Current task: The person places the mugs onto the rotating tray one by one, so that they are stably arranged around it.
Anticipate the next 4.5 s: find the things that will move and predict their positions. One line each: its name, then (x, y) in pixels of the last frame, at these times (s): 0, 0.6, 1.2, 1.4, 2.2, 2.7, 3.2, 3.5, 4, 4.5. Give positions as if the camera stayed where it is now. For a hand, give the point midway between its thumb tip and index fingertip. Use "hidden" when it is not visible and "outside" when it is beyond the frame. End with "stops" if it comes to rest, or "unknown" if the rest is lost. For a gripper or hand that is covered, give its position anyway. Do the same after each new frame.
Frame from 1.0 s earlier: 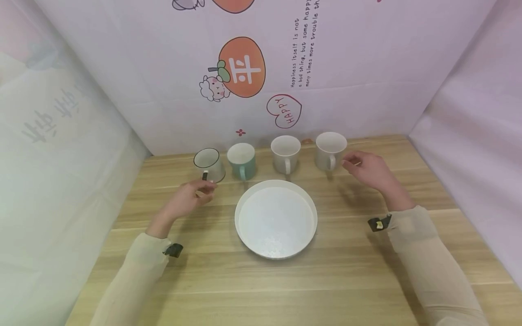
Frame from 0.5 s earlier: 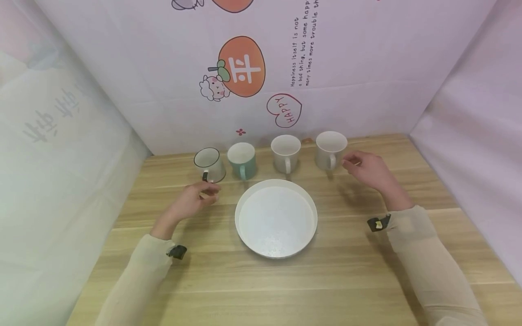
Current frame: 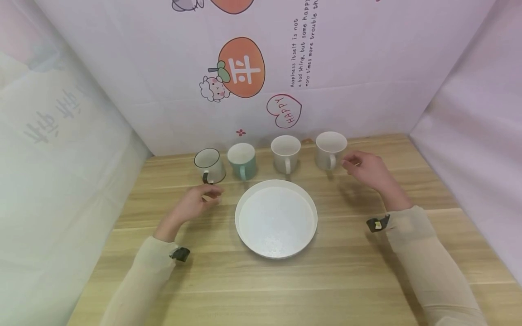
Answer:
left hand: (226, 196) (230, 200) (234, 204) (236, 204) (240, 208) stops

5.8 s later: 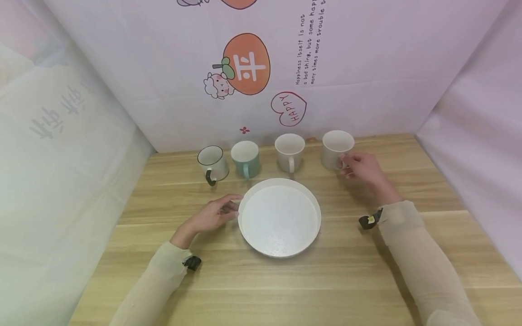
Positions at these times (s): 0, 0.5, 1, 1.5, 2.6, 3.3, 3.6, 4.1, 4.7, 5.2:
white ceramic mug: (337, 149) (337, 150) (338, 150) (339, 151) (338, 154) (334, 156) (331, 157) (326, 160) (317, 164) (308, 167)
right hand: (347, 160) (347, 159) (349, 160) (350, 161) (351, 164) (348, 167) (347, 168) (342, 173) (335, 177) (328, 181)

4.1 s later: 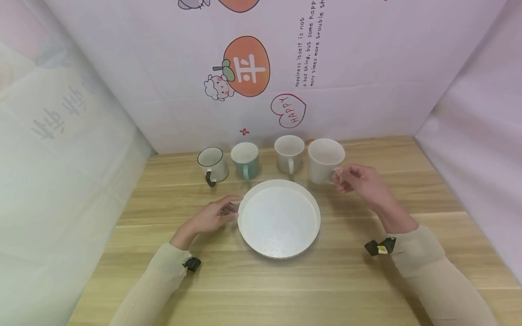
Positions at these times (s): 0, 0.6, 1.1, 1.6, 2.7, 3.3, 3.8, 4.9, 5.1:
white ceramic mug: (325, 161) (316, 165) (308, 168) (297, 172) (274, 184) (266, 187) (261, 188) (255, 192) (255, 192)
right hand: (342, 174) (334, 178) (327, 182) (318, 186) (296, 196) (287, 199) (282, 201) (276, 203) (276, 201)

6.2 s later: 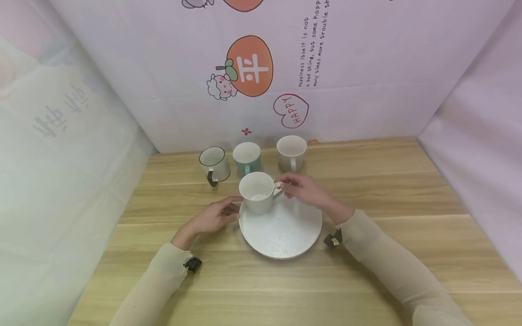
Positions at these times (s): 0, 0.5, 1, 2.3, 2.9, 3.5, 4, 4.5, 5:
right hand: (283, 184) (283, 181) (287, 180) (303, 177) (307, 174) (311, 171) (312, 170) (310, 169) (304, 167)

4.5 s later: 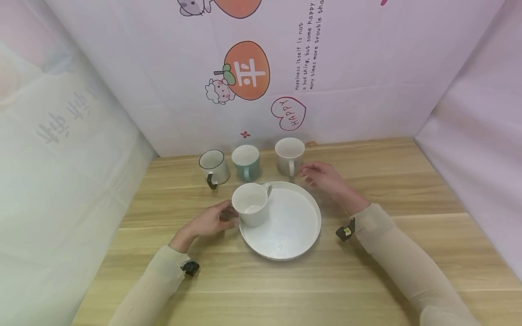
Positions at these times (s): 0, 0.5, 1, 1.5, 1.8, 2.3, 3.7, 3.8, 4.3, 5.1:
white ceramic mug: (290, 157) (290, 157) (289, 156) (291, 156) (292, 156) (292, 156) (293, 157) (294, 158) (296, 159) (302, 159)
right hand: (307, 170) (302, 169) (298, 169) (306, 167) (308, 165) (304, 165) (308, 165) (308, 165) (311, 166) (319, 168)

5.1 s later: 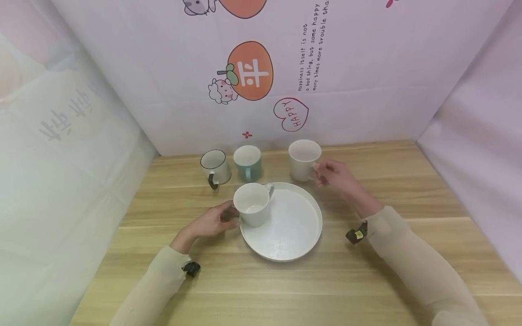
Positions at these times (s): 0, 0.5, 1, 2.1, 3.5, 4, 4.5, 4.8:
white ceramic mug: (304, 160) (306, 162) (303, 164) (294, 176) (286, 191) (284, 190) stops
right hand: (321, 170) (323, 172) (323, 175) (317, 185) (312, 200) (308, 200) (306, 195) (305, 192)

